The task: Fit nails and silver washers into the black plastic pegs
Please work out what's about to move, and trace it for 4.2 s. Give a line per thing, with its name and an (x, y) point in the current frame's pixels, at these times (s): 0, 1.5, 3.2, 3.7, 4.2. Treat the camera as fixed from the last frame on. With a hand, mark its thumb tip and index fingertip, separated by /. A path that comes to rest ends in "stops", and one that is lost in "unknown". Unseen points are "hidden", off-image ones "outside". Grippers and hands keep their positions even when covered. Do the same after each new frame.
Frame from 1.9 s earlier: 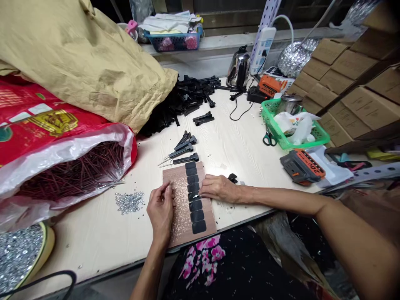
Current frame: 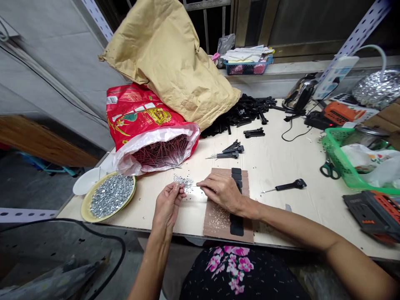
black plastic peg with nail: (209, 187) (226, 184) (274, 181) (277, 187) (280, 192)
small silver washer: (181, 185) (206, 178) hidden hidden hidden
left hand: (181, 185)/(179, 185) (206, 178)/(203, 174) (220, 181)/(216, 176) (220, 180)/(216, 176) (222, 181)/(220, 177)
right hand: (204, 188)/(198, 186) (216, 179)/(215, 182) (250, 183)/(250, 189) unknown

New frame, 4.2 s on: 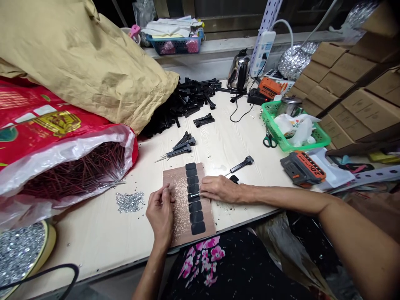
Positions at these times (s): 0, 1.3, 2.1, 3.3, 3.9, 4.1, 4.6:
black plastic peg with nail: (230, 181) (209, 184) (225, 209) (265, 243) (208, 200) (203, 232) (176, 239)
left hand: (170, 191)/(170, 185) (185, 183)/(188, 179) (211, 188)/(212, 184) (214, 202)/(212, 193) (200, 214)/(202, 198) (205, 215)/(206, 200) (201, 205)/(205, 197)
right hand: (203, 196)/(206, 198) (192, 182)/(191, 183) (214, 193)/(210, 204) (257, 224)/(258, 242) (220, 206)/(210, 196) (208, 206)/(202, 200) (200, 195)/(202, 193)

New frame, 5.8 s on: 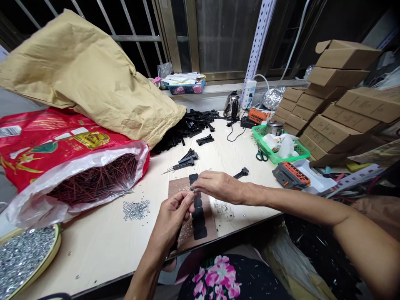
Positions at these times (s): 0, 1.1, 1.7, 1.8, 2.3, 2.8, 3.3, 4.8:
black plastic peg with nail: (178, 233) (202, 206) (205, 210) (204, 209) (219, 189) (215, 183) (214, 198) (211, 190)
left hand: (195, 194)/(194, 206) (185, 191)/(185, 188) (185, 192)/(186, 184) (187, 194)/(187, 186) (180, 195)/(183, 192) (182, 197)/(183, 195) stops
right hand: (197, 190)/(195, 192) (193, 199)/(192, 204) (197, 199)/(196, 208) (196, 201)/(193, 209) (218, 190)/(218, 191) (209, 187)/(214, 188) (207, 201)/(213, 198) (210, 187)/(210, 190)

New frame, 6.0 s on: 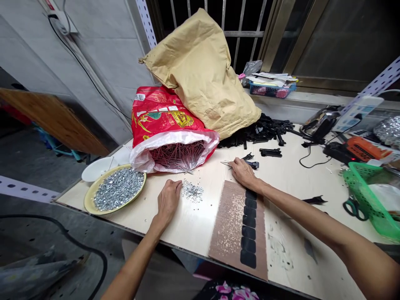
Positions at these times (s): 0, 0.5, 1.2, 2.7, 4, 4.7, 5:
black plastic peg with nail: (242, 167) (239, 178) (237, 191) (258, 202) (265, 206) stops
small silver washer: hidden (184, 182) (212, 184) (233, 193) (240, 194) stops
left hand: (181, 185)/(183, 183) (185, 182)/(184, 184) (213, 184)/(208, 182) (237, 194)/(232, 194) (243, 196)/(236, 191) stops
right hand: (235, 169)/(230, 165) (231, 179)/(229, 178) (231, 190)/(225, 187) (244, 198)/(241, 198) (253, 198)/(249, 198) (250, 199)/(249, 200) (249, 201)/(247, 198)

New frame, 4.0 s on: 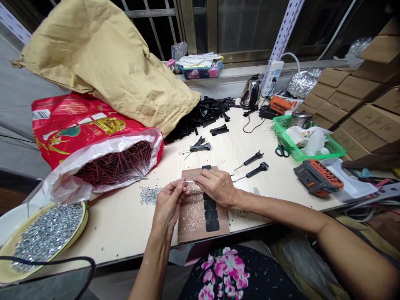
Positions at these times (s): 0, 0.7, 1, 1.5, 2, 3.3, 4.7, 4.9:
black plastic peg with nail: (208, 182) (209, 183) (209, 183) (209, 183) (210, 182) (240, 160) (260, 179) (260, 179)
left hand: (187, 183)/(184, 180) (188, 184)/(186, 182) (188, 184)/(187, 182) (189, 183)/(187, 183) (189, 183)/(188, 183) (181, 184)/(184, 179) (182, 184)/(183, 179) (170, 191)/(169, 185)
right hand: (199, 180)/(198, 181) (197, 182)/(199, 183) (197, 184)/(197, 182) (197, 183)/(198, 182) (197, 183)/(199, 183) (214, 165)/(216, 166) (219, 159)/(220, 160) (191, 151)/(191, 150)

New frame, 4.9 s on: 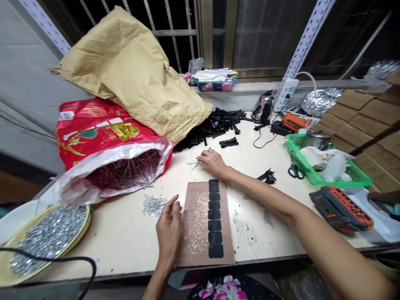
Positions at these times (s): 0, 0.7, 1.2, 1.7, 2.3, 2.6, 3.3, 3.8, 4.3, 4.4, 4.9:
black plastic peg with nail: (206, 161) (203, 183) (182, 207) (187, 206) (195, 204) (198, 205) (236, 198) (239, 191) (245, 200) (253, 198) (263, 198)
small silver washer: hidden (144, 217) (152, 215) (163, 210) (171, 208) (175, 207) hidden hidden hidden hidden hidden
left hand: (176, 204)/(175, 197) (143, 218)/(147, 217) (149, 219)/(152, 215) (161, 211)/(163, 207) (168, 210)/(170, 206) (174, 209)/(175, 206) (197, 206)/(195, 198) (195, 205)/(194, 199) (194, 206)/(194, 199) (195, 206)/(195, 199) (142, 219)/(143, 212)
right hand: (200, 162)/(200, 161) (197, 183)/(191, 181) (172, 212)/(169, 209) (177, 209)/(179, 208) (181, 209)/(183, 206) (184, 208)/(185, 207) (224, 202)/(225, 205) (224, 203)/(225, 209) (236, 202)/(236, 203) (240, 193)/(243, 194) (197, 164)/(195, 165)

